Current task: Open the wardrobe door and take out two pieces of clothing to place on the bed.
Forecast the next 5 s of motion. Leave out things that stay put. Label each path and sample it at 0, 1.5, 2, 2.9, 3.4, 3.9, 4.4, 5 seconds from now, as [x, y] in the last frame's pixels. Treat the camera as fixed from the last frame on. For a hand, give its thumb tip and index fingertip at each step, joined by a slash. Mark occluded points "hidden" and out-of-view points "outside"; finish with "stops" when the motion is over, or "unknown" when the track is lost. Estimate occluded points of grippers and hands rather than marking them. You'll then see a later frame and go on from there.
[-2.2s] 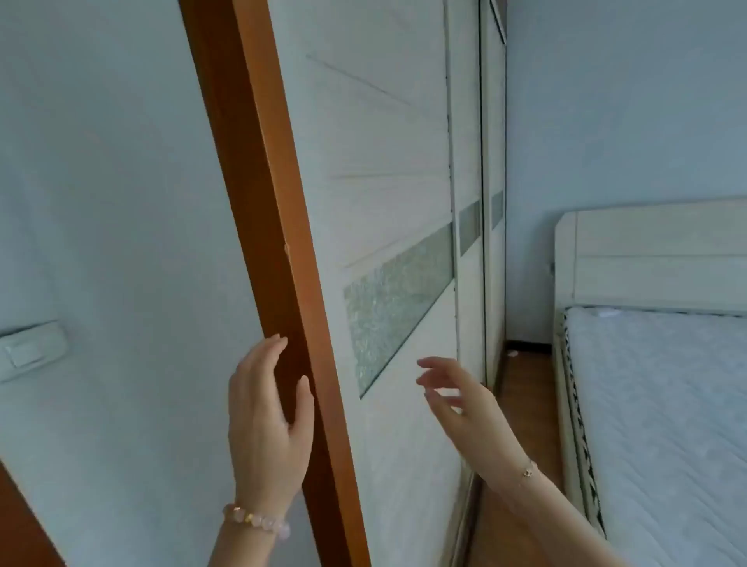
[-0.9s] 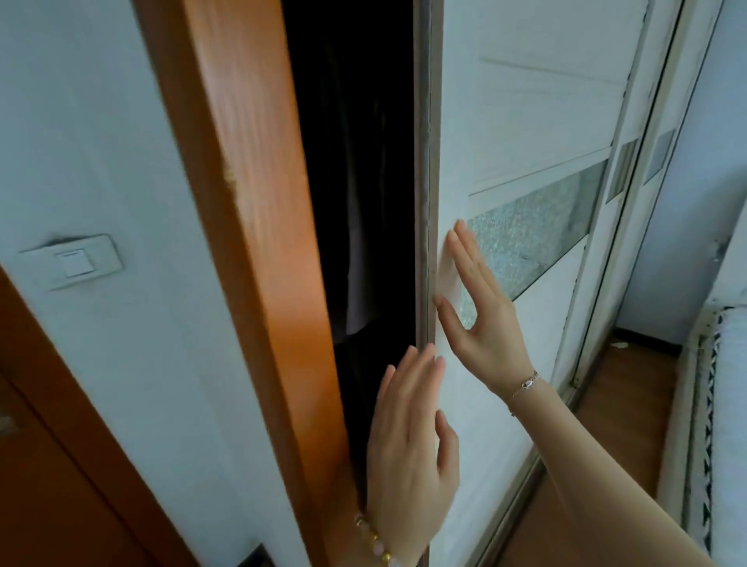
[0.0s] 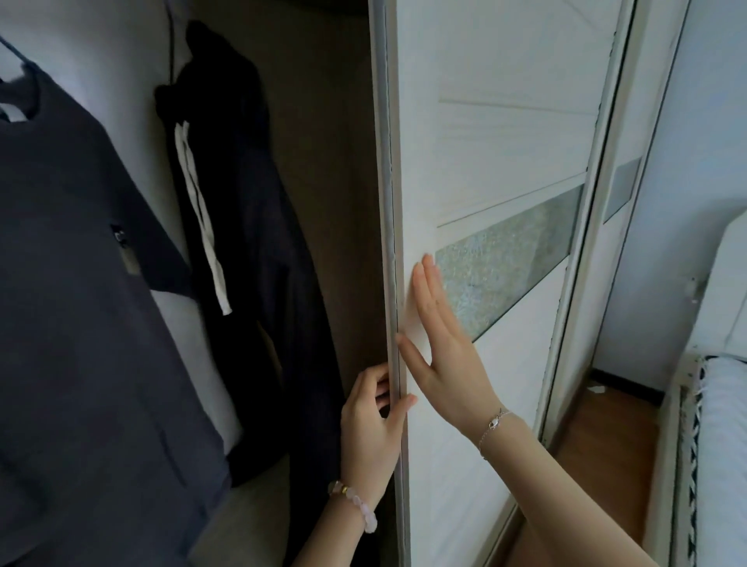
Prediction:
gray T-shirt on blue hanger: [82, 339] [82, 339] [28, 258] [26, 211] [59, 236] [98, 301] outside hidden
black shorts with white drawstring on hanger: [251, 281] [251, 281] [234, 209] [234, 192] [248, 188] [262, 218] [335, 380] outside
left hand: [415, 399]/[402, 372] [214, 91]/[206, 76] outside outside outside [34, 151]/[68, 171] [219, 523]/[252, 497] unknown
right hand: [397, 329]/[417, 263] [247, 78]/[241, 39] [200, 72]/[195, 64] [252, 74]/[255, 53] [252, 50]/[257, 33] [285, 117]/[274, 94] [361, 329]/[346, 307] outside

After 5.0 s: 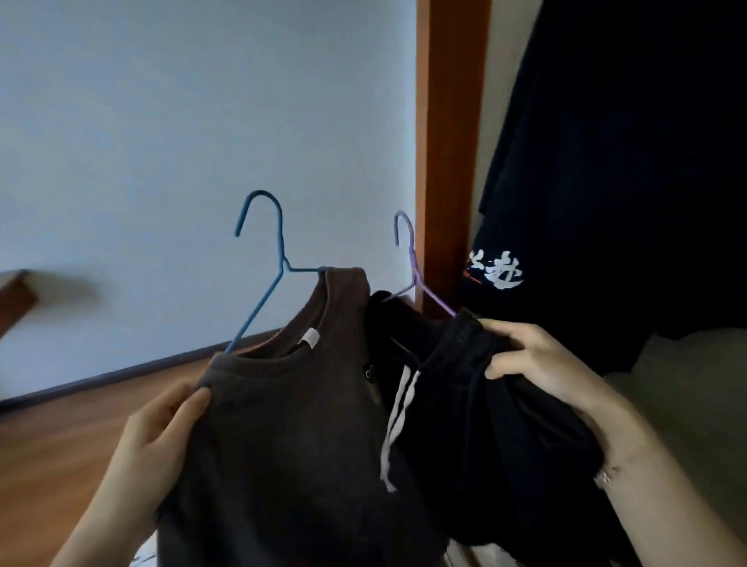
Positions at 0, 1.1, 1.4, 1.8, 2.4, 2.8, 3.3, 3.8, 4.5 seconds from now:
gray T-shirt on blue hanger: [298, 450] [148, 321] [130, 332] [61, 333] outside outside outside outside outside
black shorts with white drawstring on hanger: [490, 444] [229, 279] [189, 291] [110, 300] outside outside outside outside outside
left hand: [213, 390]/[237, 399] [92, 277]/[106, 277] [81, 298]/[95, 294] [21, 306]/[37, 297] outside outside outside unknown
right hand: [486, 377]/[447, 342] [200, 241]/[191, 239] [162, 256]/[151, 253] [79, 262]/[68, 253] outside outside outside unknown

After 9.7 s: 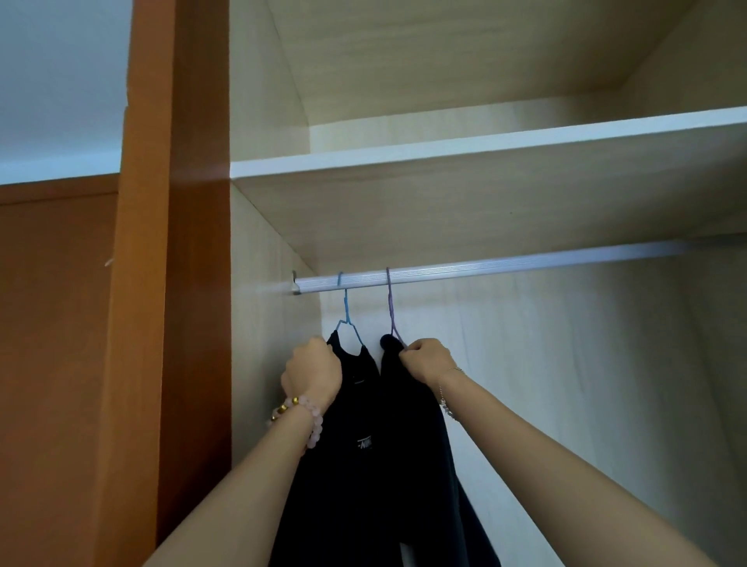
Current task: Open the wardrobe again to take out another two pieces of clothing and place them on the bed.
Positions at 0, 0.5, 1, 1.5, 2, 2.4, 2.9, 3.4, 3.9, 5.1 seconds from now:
black Li-Ning T-shirt on blue hanger: [338, 468] [339, 450] [346, 513] outside outside outside hidden hidden hidden hidden
navy shorts with white print on hanger: [423, 462] [439, 437] [445, 459] outside outside hidden hidden hidden hidden hidden
left hand: [323, 346]/[321, 358] [328, 323]/[325, 330] [327, 391]/[333, 400] outside outside outside unknown
right hand: [402, 354]/[398, 362] [433, 335]/[434, 351] [445, 340]/[429, 340] outside outside unknown

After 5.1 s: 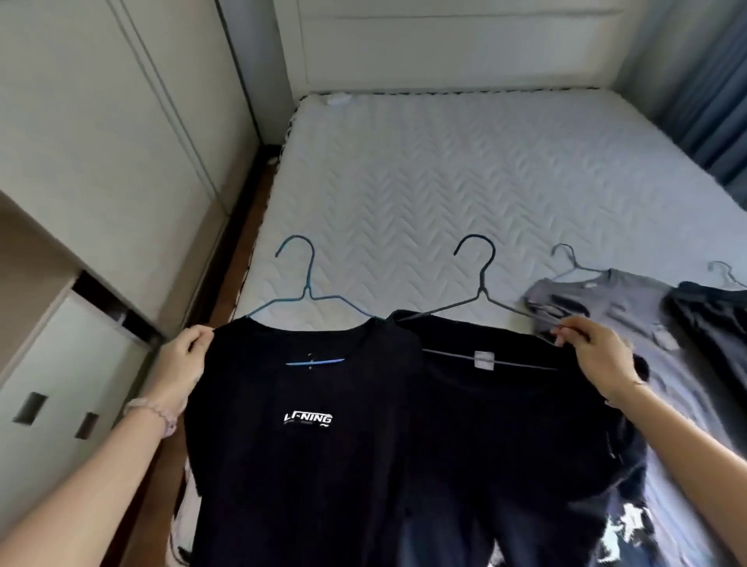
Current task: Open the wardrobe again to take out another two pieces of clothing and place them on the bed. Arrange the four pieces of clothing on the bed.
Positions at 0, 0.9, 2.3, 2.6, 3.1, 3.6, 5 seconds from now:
black Li-Ning T-shirt on blue hanger: [298, 450] [313, 421] [305, 452] [305, 452] [304, 448] [296, 446] [303, 442]
navy shorts with white print on hanger: [519, 444] [497, 410] [502, 423] stops
left hand: [208, 331]/[219, 336] [268, 322]/[270, 322] outside outside/[206, 554] [217, 528]/[209, 530] [166, 544]/[170, 544] [251, 350]/[248, 349]
right hand: [566, 330]/[551, 336] [499, 324]/[500, 314] outside [396, 564]/[400, 545] [378, 503]/[382, 518] [363, 560]/[366, 559] [376, 350]/[380, 345]

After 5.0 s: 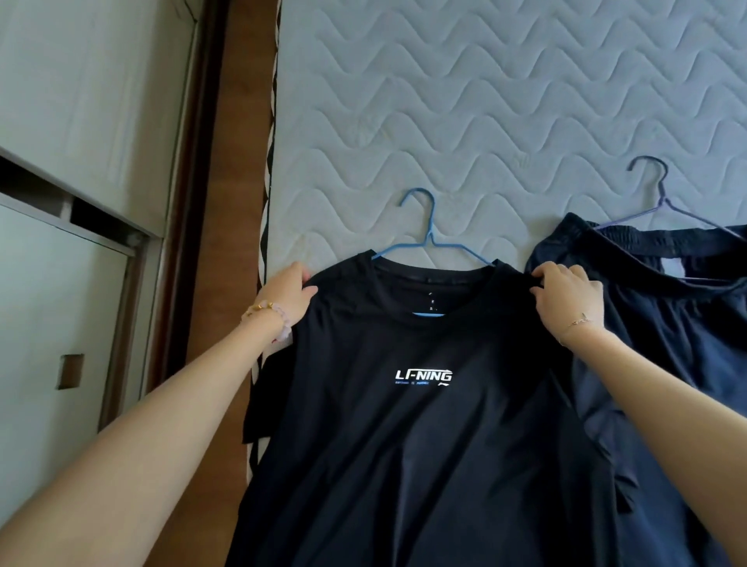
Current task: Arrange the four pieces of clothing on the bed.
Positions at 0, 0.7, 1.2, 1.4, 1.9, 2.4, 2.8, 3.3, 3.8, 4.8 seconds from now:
black Li-Ning T-shirt on blue hanger: [420, 427] [407, 375] [404, 383] [403, 383] [400, 386] [396, 377] [405, 387] [405, 387] [420, 382] [433, 381]
left hand: [312, 283]/[305, 280] [277, 208]/[277, 210] [245, 318]/[246, 312] [269, 348]/[259, 341] [263, 324]/[266, 322] [120, 244]/[128, 244] [274, 268]/[275, 253] [420, 259]/[421, 229] [506, 230]/[513, 210] [490, 208]/[490, 212]
right hand: [536, 286]/[537, 273] [508, 201]/[512, 200] [469, 238]/[462, 216] [418, 261]/[418, 226] [418, 263]/[421, 227] [419, 264]/[422, 227] [483, 266]/[479, 238] [597, 352]/[594, 348] [564, 369]/[572, 370] [670, 281]/[664, 275]

